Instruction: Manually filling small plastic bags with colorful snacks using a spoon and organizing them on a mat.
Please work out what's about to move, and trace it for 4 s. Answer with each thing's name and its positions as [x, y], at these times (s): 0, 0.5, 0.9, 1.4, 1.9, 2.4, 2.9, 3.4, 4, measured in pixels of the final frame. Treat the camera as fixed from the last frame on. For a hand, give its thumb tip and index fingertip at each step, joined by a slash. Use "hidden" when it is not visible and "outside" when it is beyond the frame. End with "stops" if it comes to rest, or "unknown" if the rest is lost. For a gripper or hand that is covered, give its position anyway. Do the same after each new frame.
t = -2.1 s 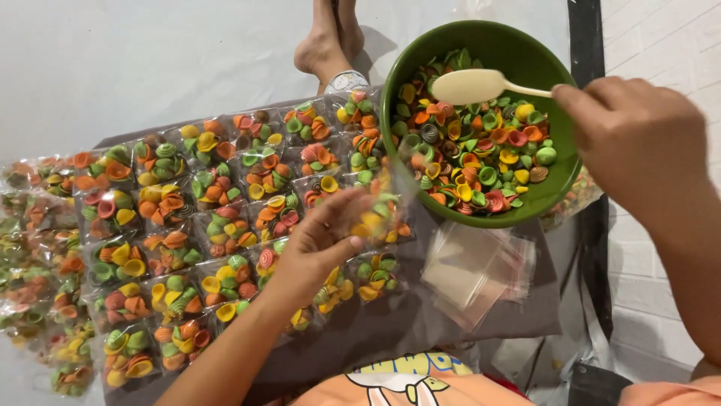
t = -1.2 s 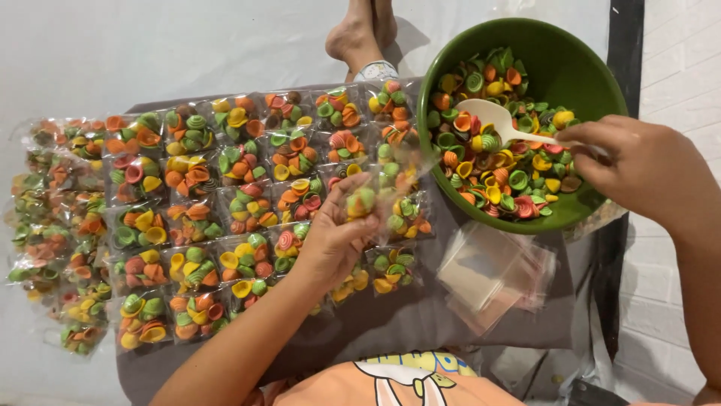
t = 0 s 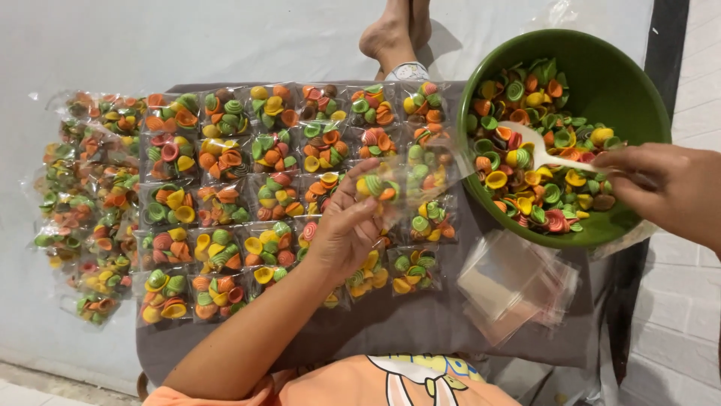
white plastic spoon: [545, 158] [576, 146] [592, 158] [578, 138] [563, 136] [559, 147] [565, 135] [566, 140] [600, 124]
small clear plastic snack bag: [400, 180] [399, 174] [412, 189] [435, 180] [441, 174] stops
left hand: [376, 206]/[374, 162] [366, 189]/[373, 163] [379, 198]/[387, 178] [412, 187]/[416, 161] [420, 178]/[429, 157] [415, 174]/[424, 154] [409, 170]/[419, 154] [416, 178]/[423, 153] [383, 186]/[408, 145]
right hand: [626, 177]/[608, 164] [659, 179]/[639, 158] [680, 186]/[664, 166] [689, 160]/[661, 146] [667, 147]/[641, 141] [659, 149]/[636, 145] [664, 134]/[644, 131] [665, 140]/[643, 135] [697, 139]/[677, 123]

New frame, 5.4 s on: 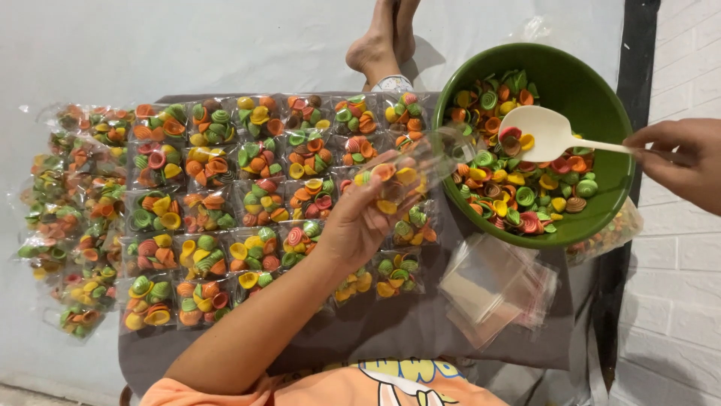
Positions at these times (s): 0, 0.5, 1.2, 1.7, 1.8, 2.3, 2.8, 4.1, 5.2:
white plastic spoon: [571, 141] [578, 151] [535, 142] [595, 137] [590, 144] [547, 146] [547, 149] [527, 153] [527, 153]
small clear plastic snack bag: [406, 175] [412, 176] [414, 182] [403, 175] [403, 183] [407, 168] [461, 98] [456, 192] [420, 226]
left hand: [380, 182]/[392, 152] [387, 178]/[394, 167] [392, 184]/[399, 173] [371, 186]/[389, 170] [369, 185]/[396, 167] [391, 171]/[396, 151] [470, 108]/[452, 89] [408, 217]/[415, 163] [412, 238]/[404, 210]
right hand: [641, 156]/[634, 147] [659, 167]/[644, 158] [627, 156]/[614, 144] [675, 166]/[661, 148] [662, 165]/[652, 152] [609, 172]/[609, 160] [605, 175]/[606, 163] [495, 198]/[510, 185] [442, 234]/[444, 220]

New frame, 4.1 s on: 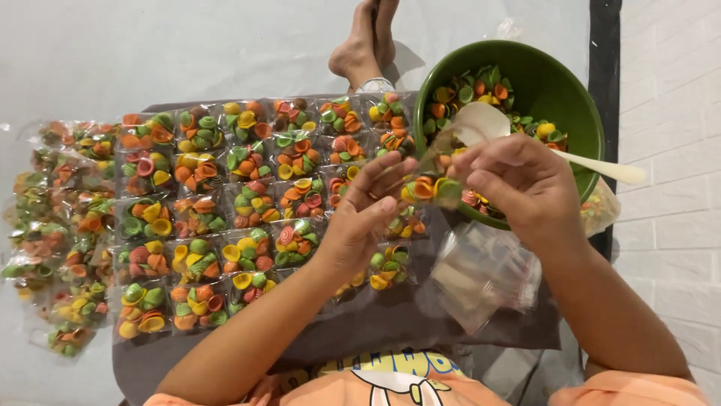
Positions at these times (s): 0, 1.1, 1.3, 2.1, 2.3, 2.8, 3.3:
small clear plastic snack bag: [437, 180] [407, 219] [400, 219] [403, 248] [402, 247] [385, 229] [384, 237]
left hand: [394, 208]/[397, 156] [399, 228]/[389, 202] [391, 222]/[382, 207] [386, 238]/[391, 237] [372, 240]/[389, 220] [370, 247]/[368, 209] [378, 279]/[361, 226]
right hand: [474, 183]/[486, 169] [428, 222]/[429, 208] [422, 229]/[423, 208] [437, 232]/[433, 230] [440, 224]/[436, 249] [444, 222]/[425, 223] [398, 271]/[419, 242]

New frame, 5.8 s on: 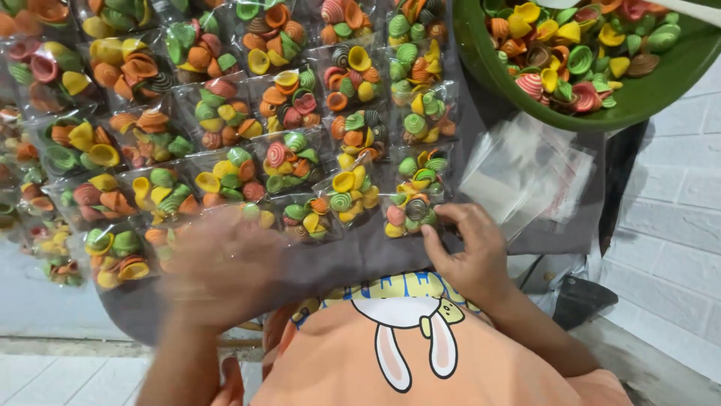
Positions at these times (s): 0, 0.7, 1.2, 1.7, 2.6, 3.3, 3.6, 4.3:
small clear plastic snack bag: [409, 212] [393, 224] stops
small clear plastic snack bag: hidden [517, 186] [434, 167] [367, 100] [354, 118] [370, 111] [388, 84] [377, 103]
left hand: [239, 244]/[212, 247] [421, 241]/[433, 213] [433, 148]/[443, 132] [375, 121]/[365, 103] [350, 113]/[323, 107] [367, 153]/[340, 14] [343, 116]/outside [367, 150]/outside
right hand: [428, 229]/[438, 210] [518, 203]/[521, 190] [445, 216]/[446, 194] [404, 104]/[416, 2] [405, 159]/[383, 84] [448, 135]/[427, 115] [474, 69]/[478, 7] [439, 104]/[439, 76]

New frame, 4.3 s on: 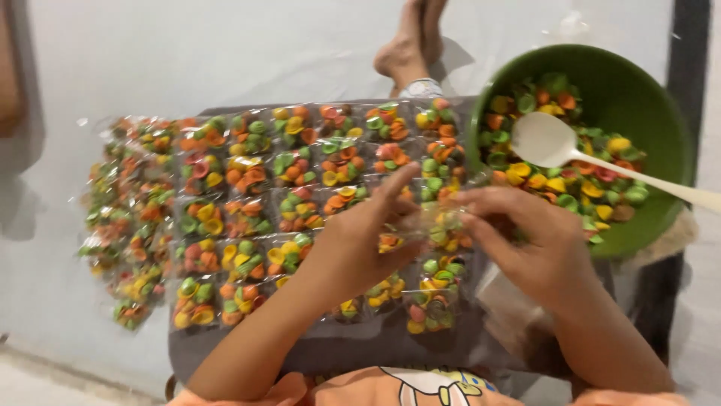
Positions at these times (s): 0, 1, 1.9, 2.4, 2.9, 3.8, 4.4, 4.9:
white plastic spoon: [576, 153] [576, 153] [584, 161] [657, 166] [592, 182] [626, 172] [616, 176] [537, 181]
small clear plastic snack bag: [430, 223] [437, 241] [424, 224] [418, 224] [431, 217] [436, 214] [439, 206] [447, 217]
left hand: [420, 250]/[414, 168] [444, 287]/[448, 193] [419, 239]/[428, 201] [415, 239]/[423, 202] [421, 239]/[433, 200] [421, 224]/[442, 196] [426, 225]/[445, 192] [433, 227]/[451, 197]
right hand: [469, 229]/[469, 214] [477, 281]/[435, 257] [646, 180]/[653, 160] outside [657, 200]/[646, 188] [695, 194]/[693, 181] [693, 201]/[683, 183] [622, 189]/[605, 173]

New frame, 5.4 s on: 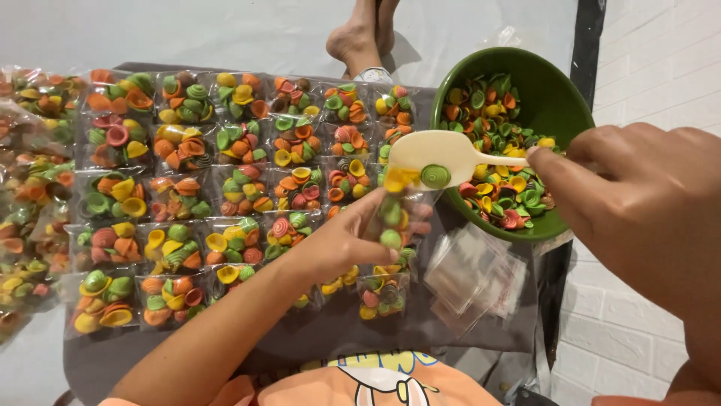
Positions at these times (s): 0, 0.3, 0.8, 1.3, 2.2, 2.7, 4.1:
white plastic spoon: [478, 158] [485, 150] [576, 116] [572, 131] [556, 146] [518, 157] [512, 195]
small clear plastic snack bag: [400, 217] [396, 205] [381, 179] [398, 197] [382, 189] [381, 199] [397, 188]
left hand: [390, 258]/[418, 200] [382, 239]/[406, 179] [389, 230]/[394, 153] [378, 231]/[404, 184] [381, 203]/[396, 190] [376, 236]/[396, 175] [356, 189]/[375, 175]
right hand: [561, 177]/[544, 155] [576, 166]/[556, 147] [643, 146]/[645, 129] [633, 162]/[637, 143] [614, 167]/[611, 154] [574, 172]/[572, 166] [557, 210]/[557, 200]

